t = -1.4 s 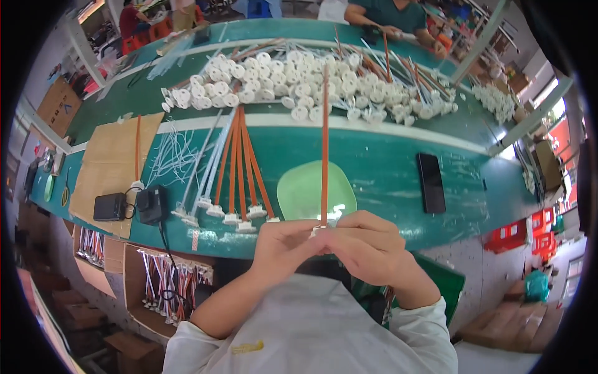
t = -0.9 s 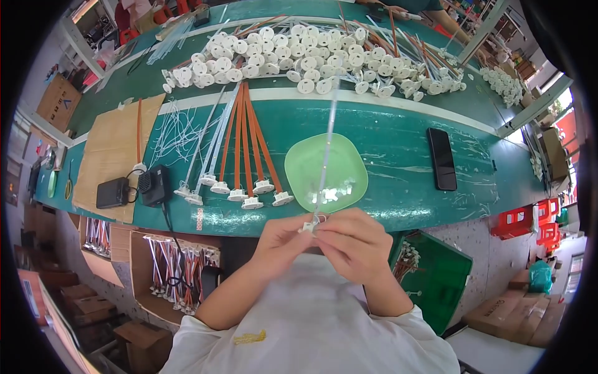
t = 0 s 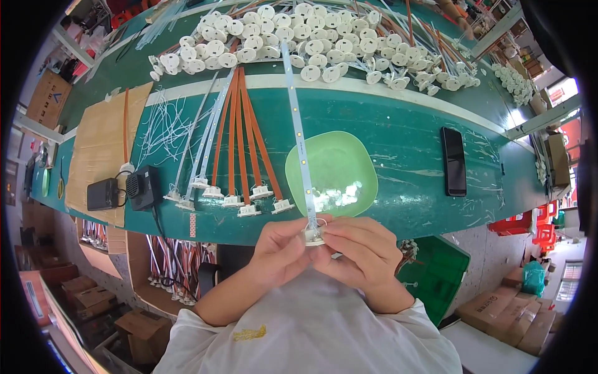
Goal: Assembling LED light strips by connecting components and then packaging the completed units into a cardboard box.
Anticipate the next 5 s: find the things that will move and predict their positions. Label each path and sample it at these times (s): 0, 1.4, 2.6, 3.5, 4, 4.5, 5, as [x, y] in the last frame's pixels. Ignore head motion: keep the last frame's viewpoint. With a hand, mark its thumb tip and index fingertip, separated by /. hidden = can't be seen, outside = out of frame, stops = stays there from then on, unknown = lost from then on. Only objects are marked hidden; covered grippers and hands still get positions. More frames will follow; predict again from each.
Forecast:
LED strip with white round base: [300, 148] [211, 138] [201, 185] [188, 143] [206, 132] [208, 140] [208, 140]
LED strip with white round base: hidden hidden hidden hidden hidden [372, 17] [359, 125]
left hand: [296, 240]/[327, 217] [263, 230]/[273, 190] [281, 255]/[275, 209] [260, 220]/[256, 187] [242, 200]/[215, 189] [247, 214]/[234, 205] [317, 229]/[323, 203]
right hand: [320, 241]/[330, 234] [342, 167]/[336, 157] [303, 245]/[303, 242] [314, 230]/[320, 225] [353, 103]/[354, 95] [383, 27]/[374, 19] [378, 178]/[381, 163]

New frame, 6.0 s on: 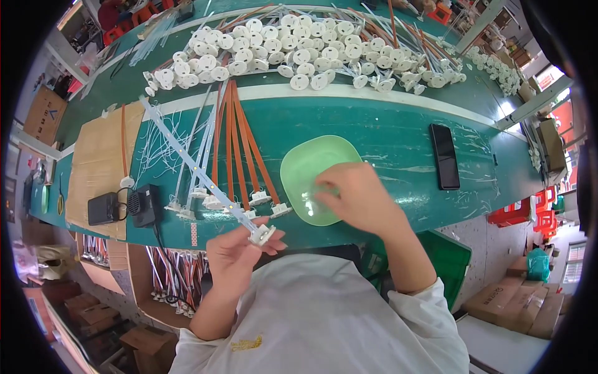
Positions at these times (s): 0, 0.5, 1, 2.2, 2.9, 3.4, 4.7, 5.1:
LED strip with white round base: [200, 174] [201, 162] [210, 168] [211, 203] [212, 193] [201, 192] hidden hidden
left hand: [260, 247]/[266, 218] [262, 243]/[272, 213] [227, 229]/[271, 185] [273, 252]/[290, 195] [276, 249]/[292, 201] [290, 244]/[293, 201] [209, 176]/[202, 174] [221, 175]/[209, 160]
right hand: [326, 194]/[324, 182] [333, 190]/[331, 185] [278, 255]/[273, 248] [304, 239]/[306, 238] [302, 238]/[301, 234] [301, 234]/[300, 231] [196, 153]/[232, 146] [218, 132]/[229, 132]

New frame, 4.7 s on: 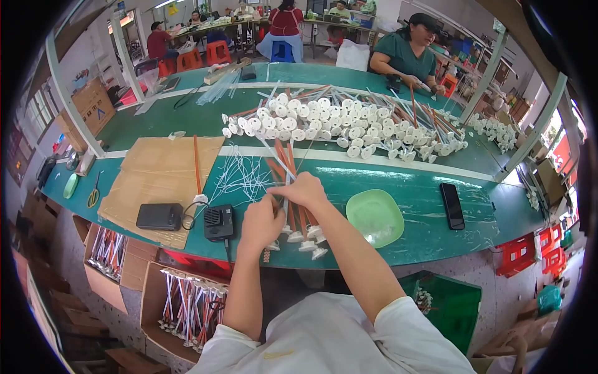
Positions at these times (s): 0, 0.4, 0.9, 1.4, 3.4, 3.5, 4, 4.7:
bundle of orange and white LED strips: [292, 196] [309, 186] [278, 171] [298, 172] [377, 186] [377, 181] [368, 180] [380, 207]
left hand: [283, 210]/[275, 208] [301, 207]/[292, 195] [303, 186]/[292, 161] [321, 169]/[317, 170] [368, 205]/[369, 186] [374, 206]/[374, 195] [371, 194]/[369, 197] [374, 236]/[373, 240]
right hand: [274, 190]/[298, 193] [295, 178]/[300, 180] [279, 193]/[288, 170] [399, 214]/[404, 199] [352, 165]/[360, 158] [361, 157]/[367, 151] [359, 143]/[378, 139] [383, 175]/[381, 191]

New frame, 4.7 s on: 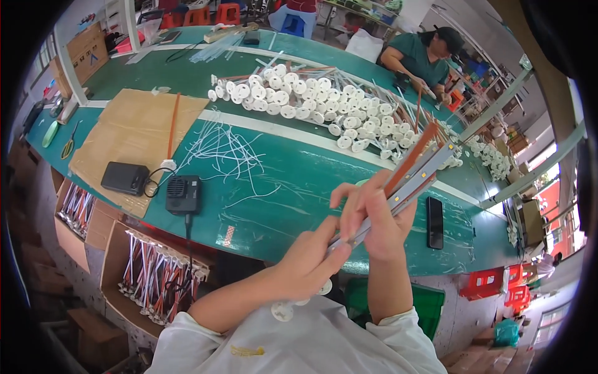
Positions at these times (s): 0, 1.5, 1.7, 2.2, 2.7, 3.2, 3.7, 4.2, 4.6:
bundle of orange and white LED strips: [366, 220] [251, 207] [312, 216] [312, 204] [310, 217] [322, 211] [334, 234] [326, 229] [338, 242]
white twist tie: hidden [305, 178] [290, 211] [333, 256] [321, 239] [332, 240] [329, 246] [344, 256] [347, 256]
left hand: [351, 246]/[348, 248] [267, 215]/[268, 185] [315, 231]/[322, 215] [319, 223]/[319, 214] [312, 232]/[315, 228] [322, 226]/[330, 235] [334, 246]/[332, 248] [330, 237]/[336, 235] [340, 249]/[336, 252]
right hand: [378, 183]/[372, 200] [324, 195]/[318, 192] [340, 224]/[332, 213] [343, 267]/[348, 259] [345, 243]/[346, 238] [346, 243]/[352, 238] [339, 265]/[343, 261] [356, 256]/[358, 245] [341, 263]/[347, 256]

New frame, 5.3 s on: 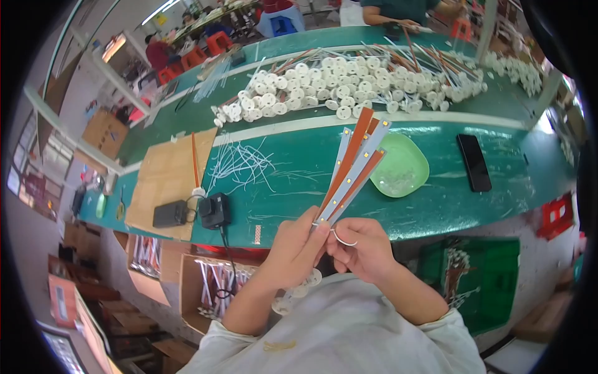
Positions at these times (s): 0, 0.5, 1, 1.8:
bundle of orange and white LED strips: [330, 210] [372, 194] [363, 195] [120, 275]
left hand: [329, 223]/[332, 224] [354, 214]/[349, 208] [336, 204]/[336, 200] [113, 259]/[118, 245]
right hand: [345, 236]/[343, 232] [421, 185]/[412, 170] [421, 170]/[419, 149] [211, 204]/[210, 197]

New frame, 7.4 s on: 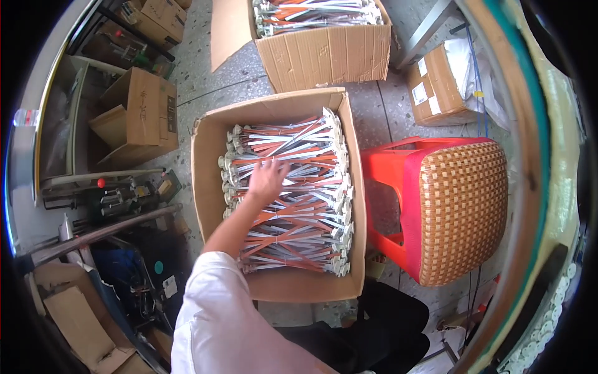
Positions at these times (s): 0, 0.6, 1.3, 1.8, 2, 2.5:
bundle of orange and white LED strips: [283, 166] [269, 332] hidden hidden hidden hidden
orange LED strip with white base: hidden [547, 308] [547, 308] [547, 308] [547, 308] [550, 287]
left hand: [282, 181]/[286, 166] [385, 366]/[389, 367] outside outside outside outside

